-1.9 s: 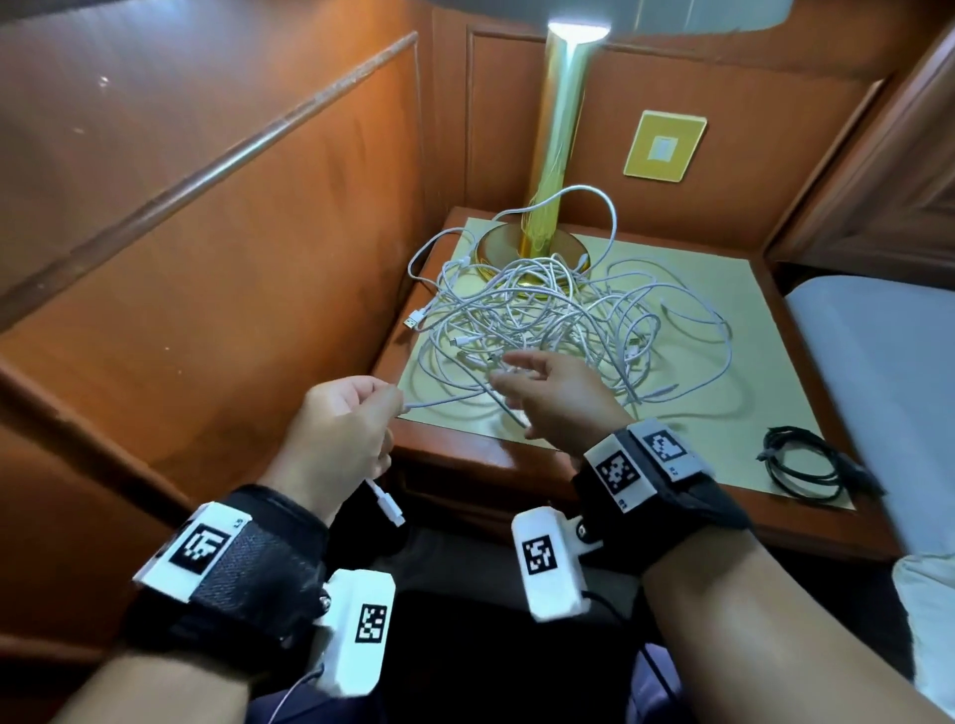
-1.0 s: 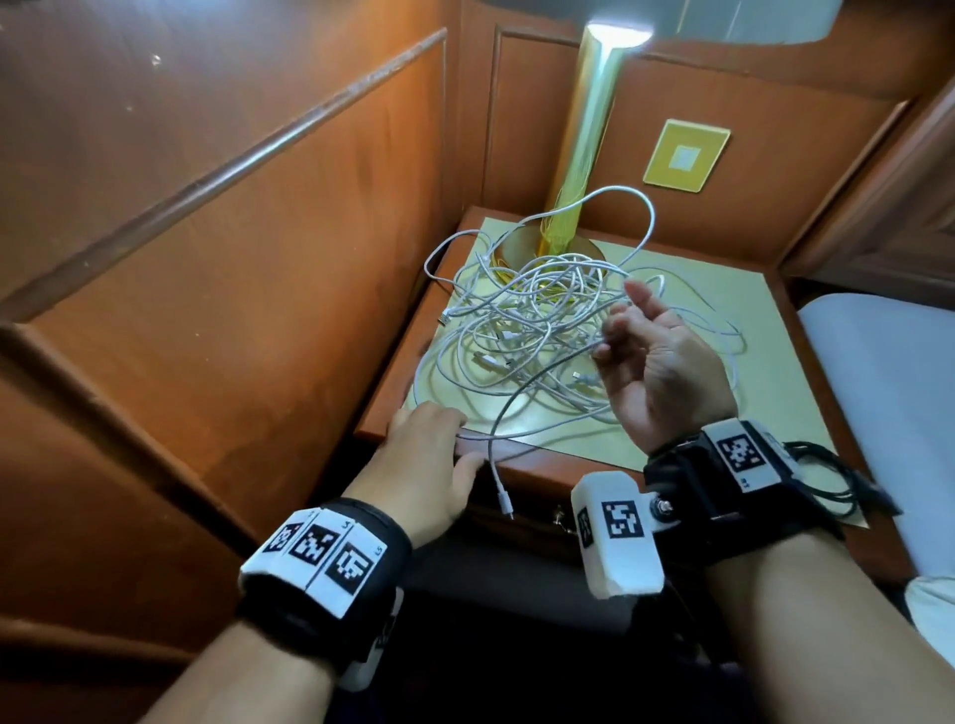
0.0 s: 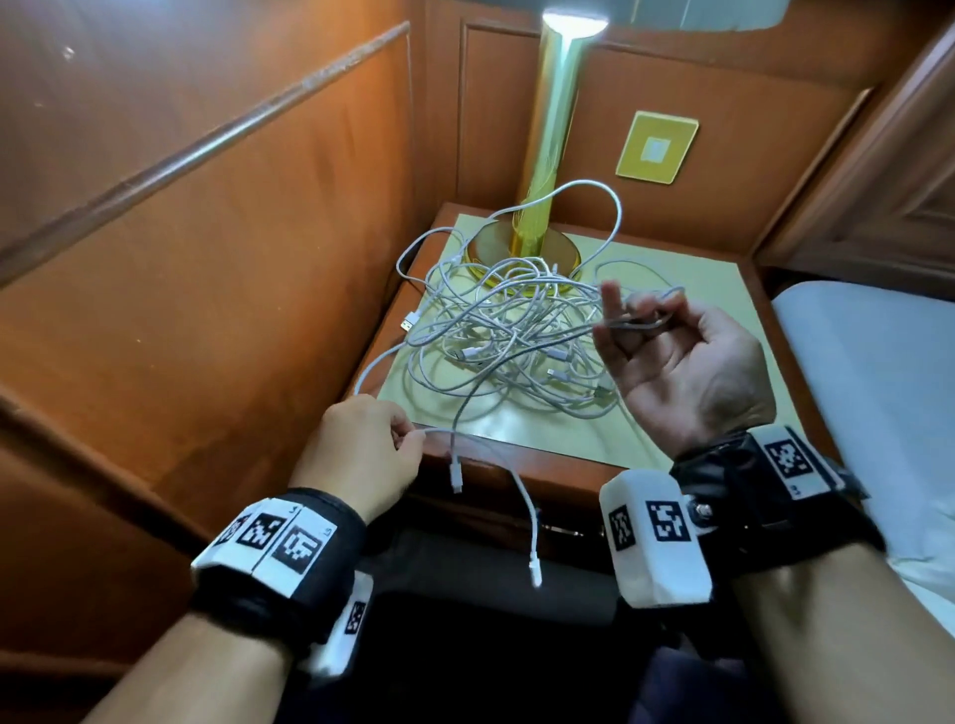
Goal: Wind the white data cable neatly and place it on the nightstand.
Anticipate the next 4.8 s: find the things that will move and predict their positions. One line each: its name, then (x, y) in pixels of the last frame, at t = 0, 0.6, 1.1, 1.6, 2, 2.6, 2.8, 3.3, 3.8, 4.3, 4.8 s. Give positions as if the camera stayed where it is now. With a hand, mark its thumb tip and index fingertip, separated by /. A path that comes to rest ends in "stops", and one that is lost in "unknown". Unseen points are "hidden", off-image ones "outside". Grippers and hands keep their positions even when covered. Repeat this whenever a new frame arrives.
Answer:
white data cable: (589, 331) (561, 428) (564, 373) (552, 320) (526, 352) (520, 401) (542, 380) (552, 359) (532, 364) (554, 357) (606, 341)
tangle of white cables: (510, 328) (520, 334) (524, 331) (509, 330) (513, 326) (514, 329) (505, 333) (503, 333) (502, 332) (497, 347) (523, 337)
left hand: (423, 425)/(413, 438) (424, 412)/(390, 434) (412, 392)/(386, 418) (444, 415)/(446, 406) (430, 378)/(459, 379) (459, 376)/(492, 376) (442, 361)/(466, 345) (454, 359)/(480, 340) (452, 356)/(467, 329) (466, 398)/(469, 353) (468, 321)/(479, 350)
right hand: (665, 302)/(678, 309) (571, 442)/(587, 374) (581, 371)/(575, 379) (586, 330)/(576, 336) (582, 366)/(577, 379) (543, 423)/(544, 446) (581, 391)/(588, 415) (541, 385)/(572, 380) (506, 365)/(524, 396) (563, 315)/(583, 367) (635, 306)/(639, 342)

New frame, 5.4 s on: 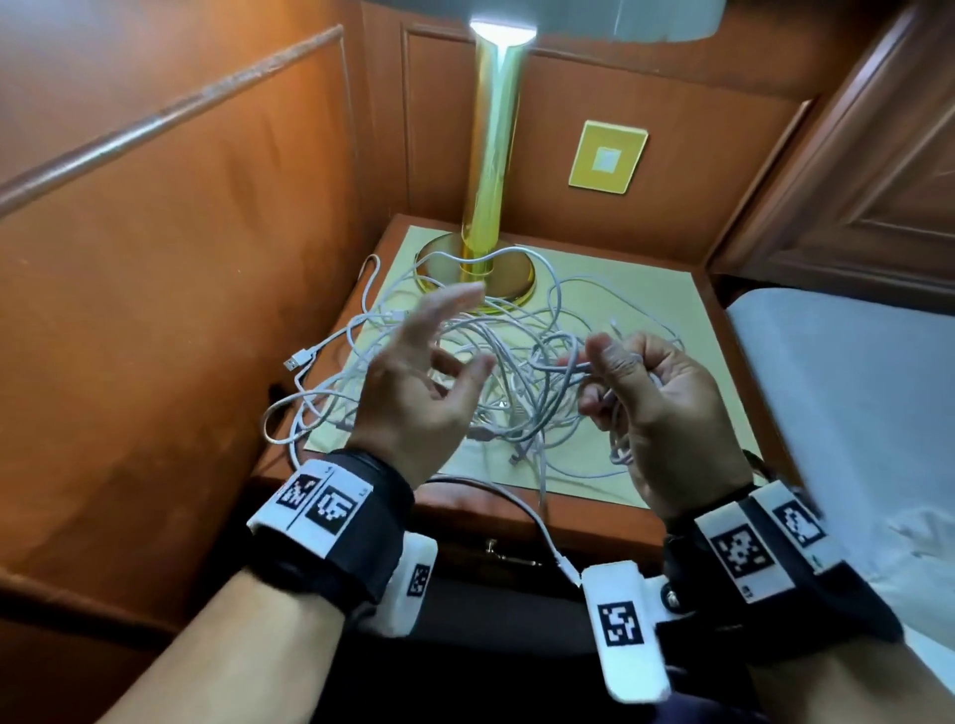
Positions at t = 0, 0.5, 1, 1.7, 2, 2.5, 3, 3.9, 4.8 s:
white data cable: (570, 373) (592, 371) (604, 369) (678, 389) (705, 407) outside outside (611, 579) (714, 446)
tangle of white cables: (492, 366) (476, 369) (481, 365) (458, 364) stops
left hand: (490, 351)/(480, 291) (424, 318)/(423, 351) (406, 314)/(402, 319) (517, 414)/(543, 372) (586, 471)/(581, 405) outside outside (588, 552)/(560, 583) (575, 438)/(567, 429)
right hand: (596, 331)/(605, 379) (644, 316)/(649, 364) (635, 326)/(656, 371) (750, 311)/(680, 336) (787, 321)/(703, 339) outside outside (712, 651)/(672, 676) (921, 521)/(918, 498)

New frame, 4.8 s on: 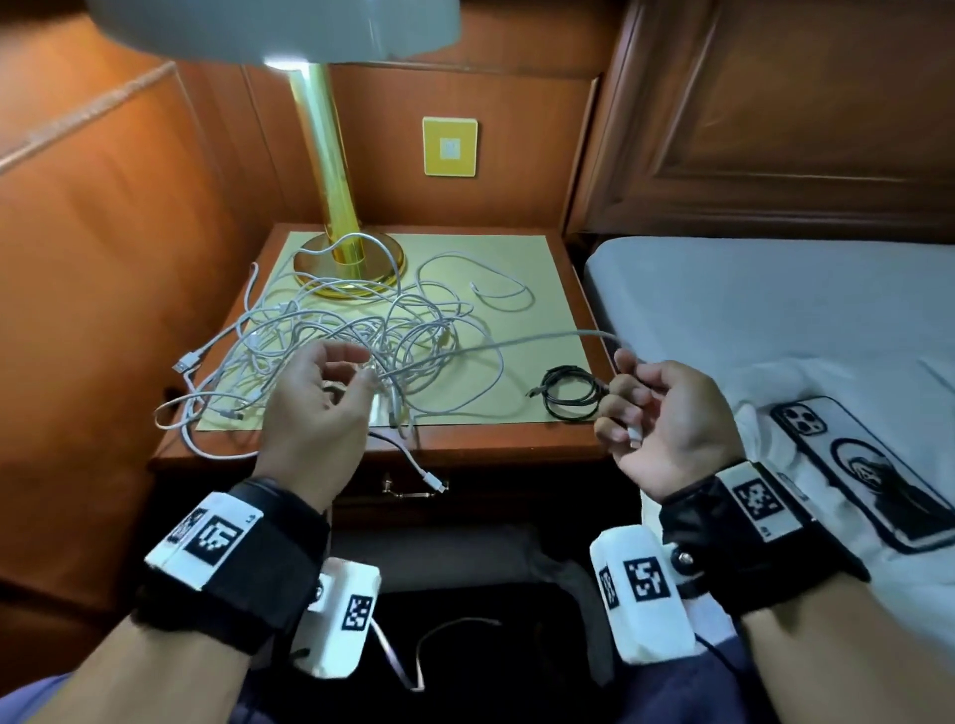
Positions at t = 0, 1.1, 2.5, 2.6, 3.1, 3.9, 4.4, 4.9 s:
white data cable: (477, 348) (478, 450) (467, 448) (466, 454) (493, 457) (529, 349) (514, 385) (479, 440)
left hand: (373, 360)/(368, 355) (459, 425)/(455, 428) (441, 404)/(459, 421) (449, 411)/(464, 428) (472, 424)/(484, 440) (412, 385)/(421, 390) (459, 437)/(457, 444) (455, 404)/(442, 416)
right hand: (632, 375)/(619, 357) (542, 453)/(468, 448) (483, 459)/(492, 403) (476, 465)/(482, 422) (516, 427)/(556, 451) (593, 353)/(576, 363) (540, 377)/(534, 391) (500, 423)/(496, 443)

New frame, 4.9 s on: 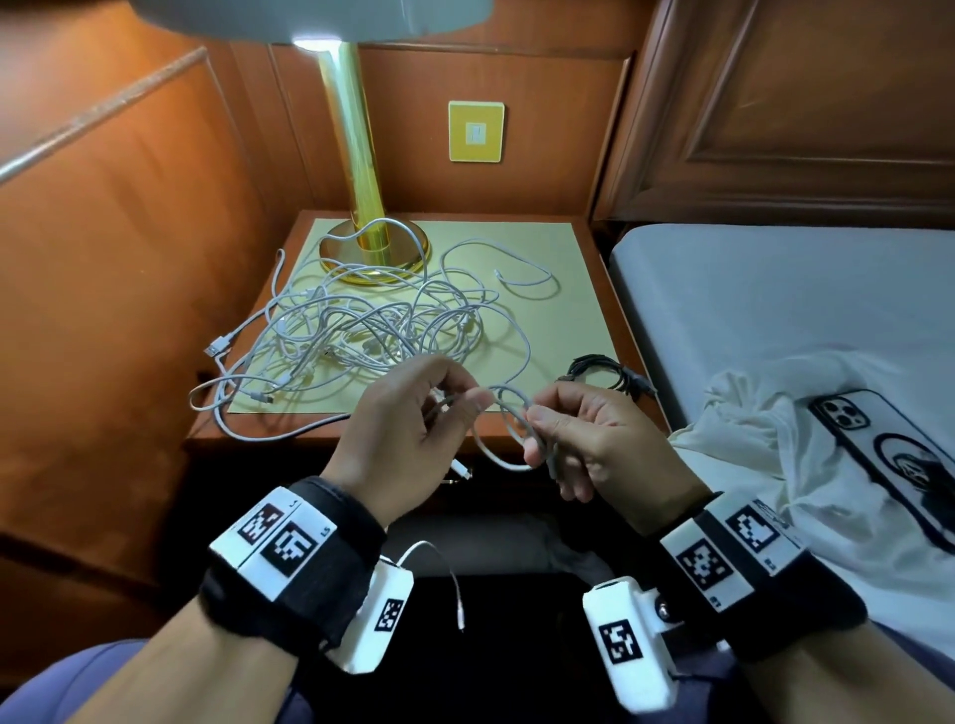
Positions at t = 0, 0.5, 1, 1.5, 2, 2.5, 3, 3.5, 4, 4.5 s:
white data cable: (510, 425) (515, 428) (519, 437) (524, 422) (520, 429) (517, 442) (634, 352) (556, 364) (522, 435) (515, 434)
left hand: (487, 389)/(473, 401) (498, 385)/(487, 431) (519, 391)/(487, 446) (499, 419)/(495, 400) (491, 418)/(488, 409) (482, 386)/(482, 386) (447, 362)/(446, 378) (499, 417)/(487, 428) (518, 417)/(493, 415) (494, 395)/(495, 412)
right hand: (531, 409)/(527, 429) (542, 394)/(534, 423) (535, 392)/(527, 426) (528, 403)/(527, 414) (523, 405)/(509, 386) (535, 397)/(531, 432) (672, 320)/(655, 350) (580, 357)/(575, 378) (529, 394)/(527, 425) (527, 392)/(511, 416)

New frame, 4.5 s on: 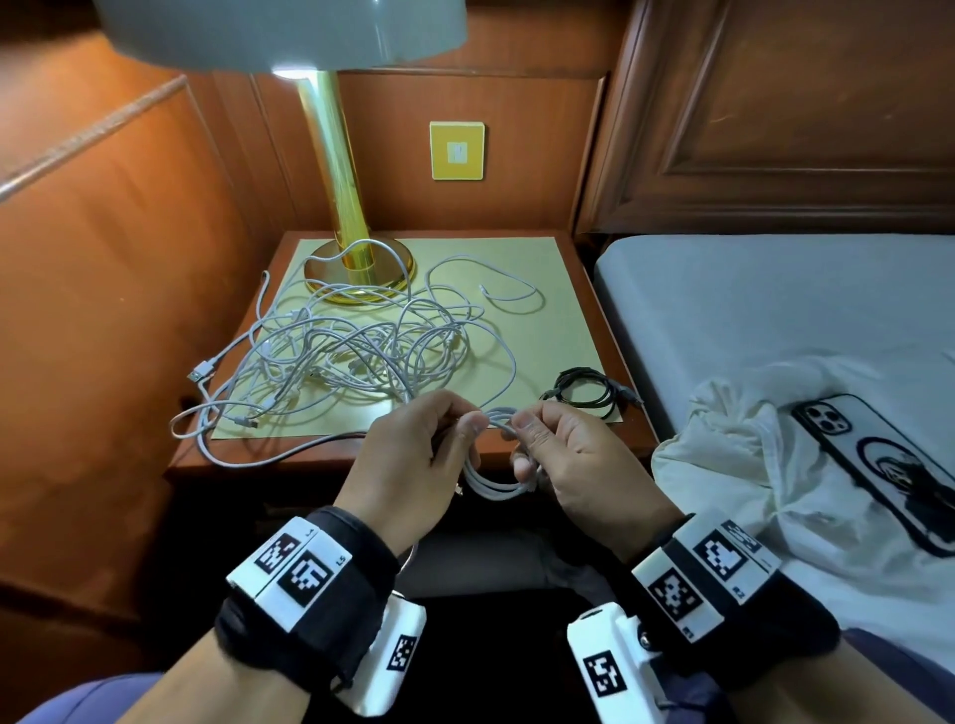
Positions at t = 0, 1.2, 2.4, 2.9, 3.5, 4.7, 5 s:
white data cable: (500, 452) (527, 392) (507, 465) (517, 442) (519, 432) (525, 414) (518, 420)
left hand: (477, 414)/(478, 431) (493, 460)/(527, 459) (464, 400)/(480, 397) (489, 394)/(504, 410) (497, 432)/(500, 390) (505, 421)/(499, 396) (530, 422)/(508, 397)
right hand: (509, 410)/(496, 435) (546, 385)/(544, 395) (514, 407)/(527, 461) (535, 398)/(547, 450) (533, 395)/(534, 434) (546, 379)/(551, 422) (540, 384)/(542, 425)

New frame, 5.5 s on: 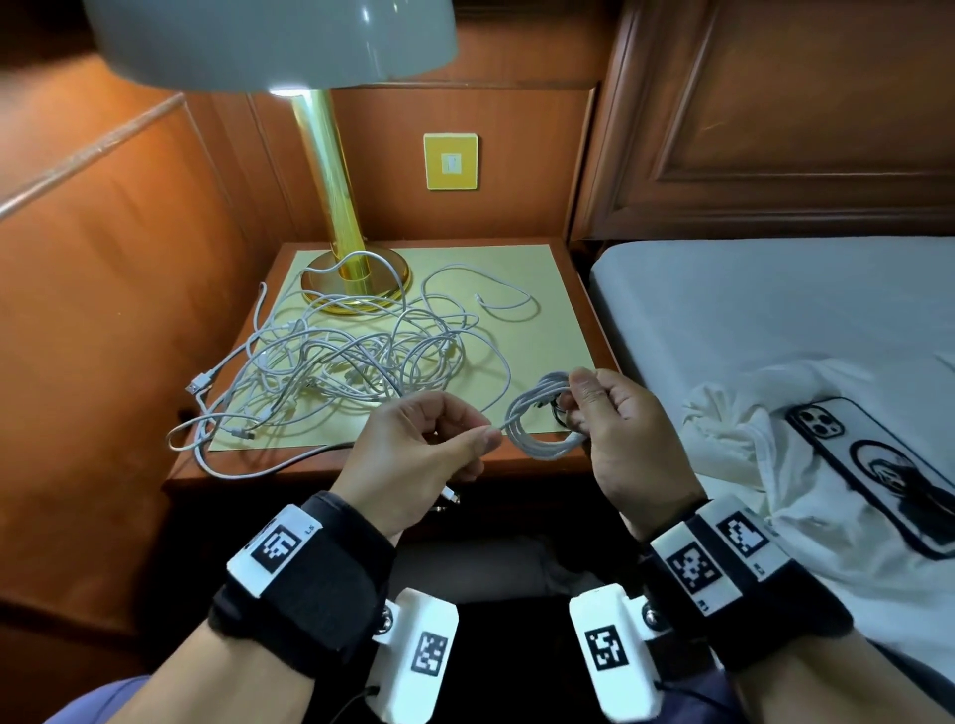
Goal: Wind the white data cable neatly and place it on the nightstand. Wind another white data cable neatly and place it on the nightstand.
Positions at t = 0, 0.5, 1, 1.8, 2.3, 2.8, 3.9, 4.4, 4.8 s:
white data cable: (543, 417) (548, 383) (572, 326) (590, 329) (589, 333) (587, 335) (566, 349) (571, 345) (563, 339)
left hand: (499, 431)/(484, 435) (531, 432)/(518, 403) (561, 358)/(562, 345) (570, 341)/(579, 342) (569, 342)/(577, 339) (571, 339)/(570, 336) (517, 319)/(519, 324) (504, 351)/(509, 355) (419, 405)/(418, 413)
right hand: (577, 364)/(552, 390) (596, 346)/(586, 394) (620, 320)/(604, 333) (615, 322)/(611, 324) (616, 329)/(617, 331) (617, 333)/(612, 341) (575, 331)/(587, 352) (598, 330)/(600, 350) (510, 372)/(512, 370)

